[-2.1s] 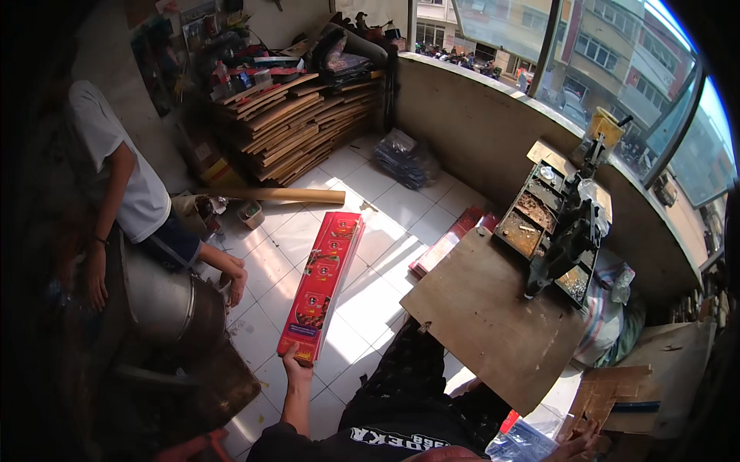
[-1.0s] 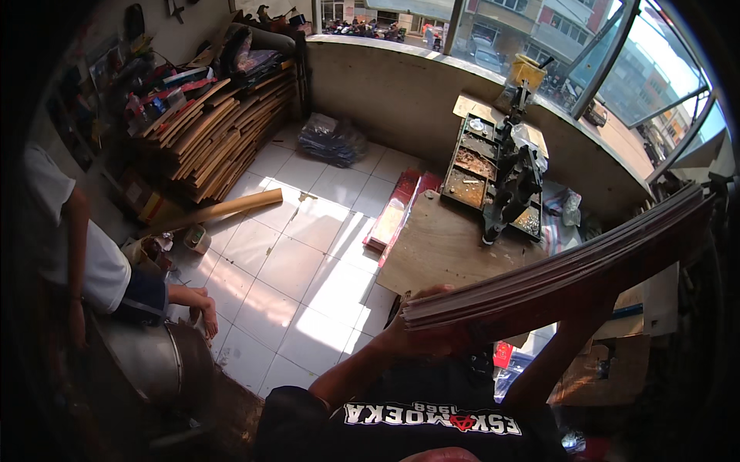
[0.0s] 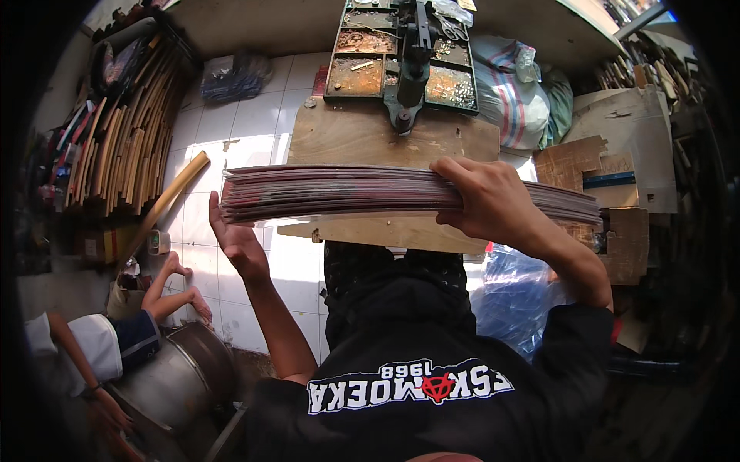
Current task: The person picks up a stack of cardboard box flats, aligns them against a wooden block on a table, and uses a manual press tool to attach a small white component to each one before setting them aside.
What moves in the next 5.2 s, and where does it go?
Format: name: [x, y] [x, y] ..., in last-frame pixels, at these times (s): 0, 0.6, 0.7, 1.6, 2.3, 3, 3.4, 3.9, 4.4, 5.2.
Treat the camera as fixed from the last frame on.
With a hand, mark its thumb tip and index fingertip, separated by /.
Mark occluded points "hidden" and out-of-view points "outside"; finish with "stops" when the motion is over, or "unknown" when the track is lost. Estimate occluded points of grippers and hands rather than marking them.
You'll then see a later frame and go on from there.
stack of red printed cardboard flats: [399, 193] [375, 152] [378, 153] [372, 156] [386, 158] [406, 161] [404, 158] [401, 158] [404, 164] [399, 169]
left hand: [227, 255]/[212, 193] [261, 205]/[233, 196] [256, 194]/[238, 182] [263, 150]/[258, 132] [260, 141]/[262, 139] [242, 141]/[250, 132] [239, 154]/[252, 132] [245, 152]/[261, 140] [248, 155]/[258, 154] [251, 158]/[256, 149]
right hand: [448, 214]/[444, 173] [401, 168]/[394, 141] [402, 167]/[396, 140] [396, 176]/[380, 129] [393, 180]/[392, 124] [556, 174]/[531, 154] [562, 174]/[533, 151] [555, 169]/[534, 154] [545, 169]/[530, 169] [539, 172]/[533, 165]

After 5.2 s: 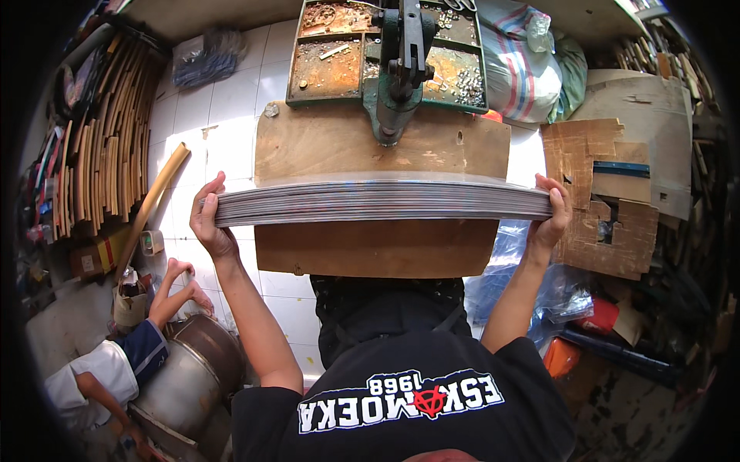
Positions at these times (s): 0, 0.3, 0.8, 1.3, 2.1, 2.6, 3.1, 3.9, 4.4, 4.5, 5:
stack of red printed cardboard flats: [384, 200] [385, 202] [417, 197] stops
right hand: [554, 190]/[549, 180] [557, 195]/[547, 186] [574, 212]/[564, 200] [575, 207]/[559, 196] [559, 197]/[557, 188] [560, 197]/[563, 190] [559, 199]/[563, 194] [560, 188]/[567, 174] [558, 196]/[565, 175] [558, 194]/[564, 175] [559, 188]/[563, 173]

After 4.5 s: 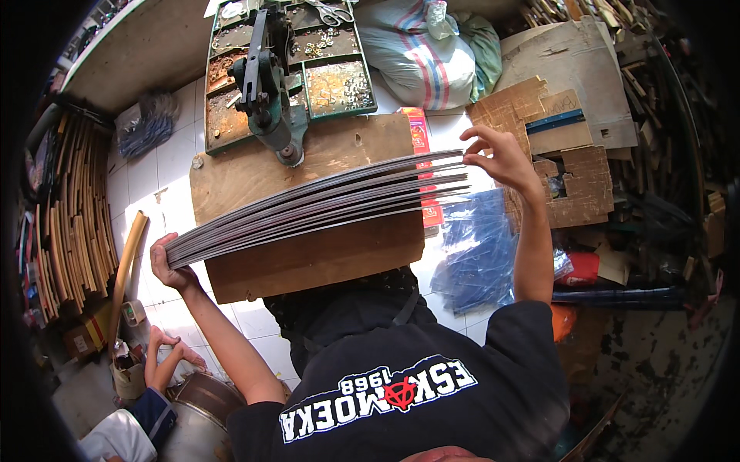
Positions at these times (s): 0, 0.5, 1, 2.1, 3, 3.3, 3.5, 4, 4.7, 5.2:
right hand: [466, 159]/[466, 139] [467, 153]/[467, 138] [473, 170]/[466, 138] [467, 174]/[466, 142] [462, 161]/[468, 142] [462, 178]/[467, 143] [460, 184]/[462, 142] [460, 180]/[461, 145] [462, 169]/[471, 150] [458, 193]/[458, 174]

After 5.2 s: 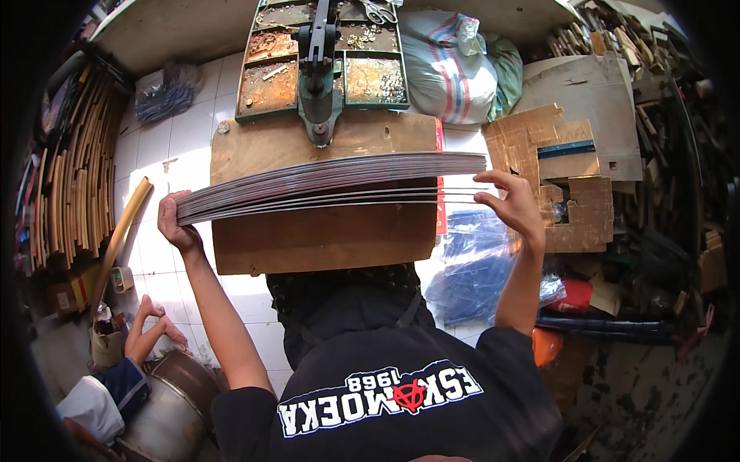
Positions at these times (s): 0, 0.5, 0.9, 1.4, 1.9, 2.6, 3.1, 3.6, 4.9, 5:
stack of red printed cardboard flats: [335, 182] [334, 183] [337, 182] [336, 181] [334, 183] [342, 182] [335, 182] [323, 184] [330, 229] [334, 227]
left hand: [166, 201]/[179, 196] [166, 202]/[178, 195] [165, 203]/[178, 195] [164, 203]/[178, 195] [162, 207]/[176, 196] [160, 209]/[174, 198] [160, 207]/[174, 198] [157, 225]/[175, 187] [189, 189]/[191, 209] [189, 188]/[189, 206]
right hand: [476, 196]/[478, 178] [477, 198]/[478, 177] [478, 192]/[478, 176] [479, 178]/[490, 177] [468, 207]/[475, 186] [471, 194]/[477, 184] [472, 180]/[508, 163] [508, 168]/[467, 152] [482, 161]/[485, 165] [473, 154]/[481, 146]

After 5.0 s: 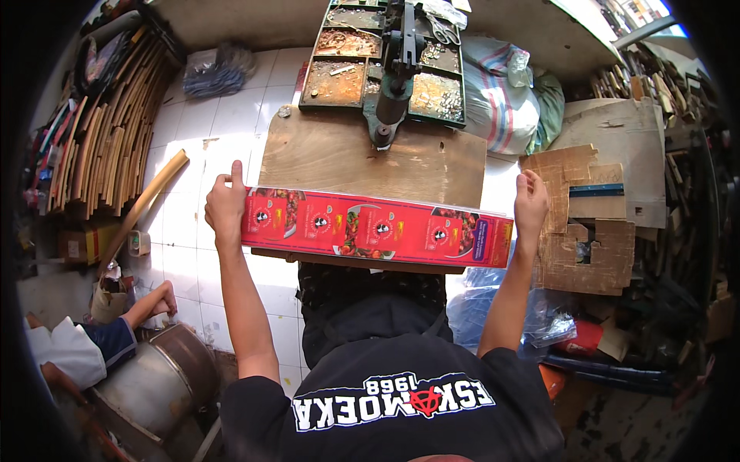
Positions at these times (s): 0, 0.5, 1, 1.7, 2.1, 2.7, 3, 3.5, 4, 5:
stack of red printed cardboard flats: [375, 229] [371, 233] [364, 245] [368, 217] [374, 218] [367, 205] [364, 206] [364, 208] [367, 206] [368, 203]
left hand: [239, 163]/[233, 182] [234, 172]/[235, 193] [227, 181]/[229, 207] [229, 148]/[231, 175] [228, 172]/[219, 172] [221, 163]/[217, 160] [222, 165]/[218, 167] stops
right hand: [516, 179]/[524, 174] [436, 269]/[428, 208] [496, 228]/[497, 223] [500, 203]/[490, 205] [508, 207]/[510, 203] [506, 209]/[515, 202] [506, 187]/[518, 174] [448, 98]/[448, 94] [449, 89]/[449, 89] [449, 92]/[449, 91]

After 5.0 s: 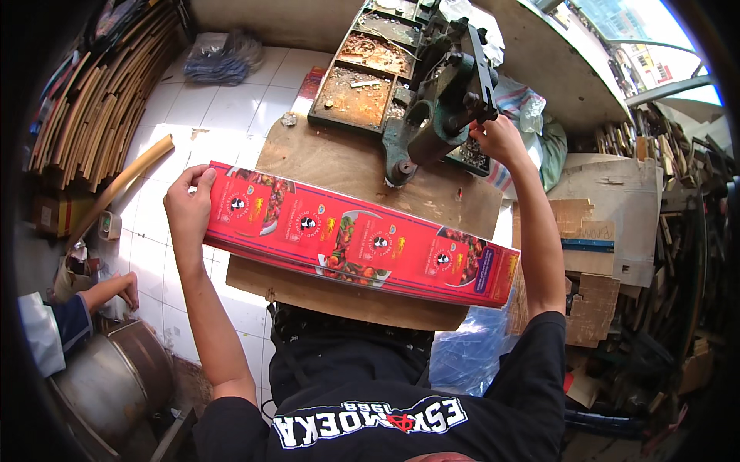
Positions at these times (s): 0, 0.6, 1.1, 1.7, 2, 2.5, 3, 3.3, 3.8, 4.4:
single cardboard flat with grey back: hidden hidden hidden [333, 403] [358, 376] [418, 302] [421, 264] stops
left hand: [209, 169]/[205, 170] [208, 170]/[206, 169] [203, 165]/[204, 163] [171, 308]/[182, 301] [262, 322]/[262, 307] [367, 217]/[364, 187] [371, 195]/[371, 168] stops
right hand: [475, 132]/[475, 131] [419, 166]/[418, 158] [431, 176]/[434, 158] [446, 386]/[404, 359] [416, 380]/[379, 342] [439, 326]/[453, 287] [450, 296]/[461, 257] [450, 298]/[461, 260] [450, 299]/[460, 264] [450, 293]/[460, 256]

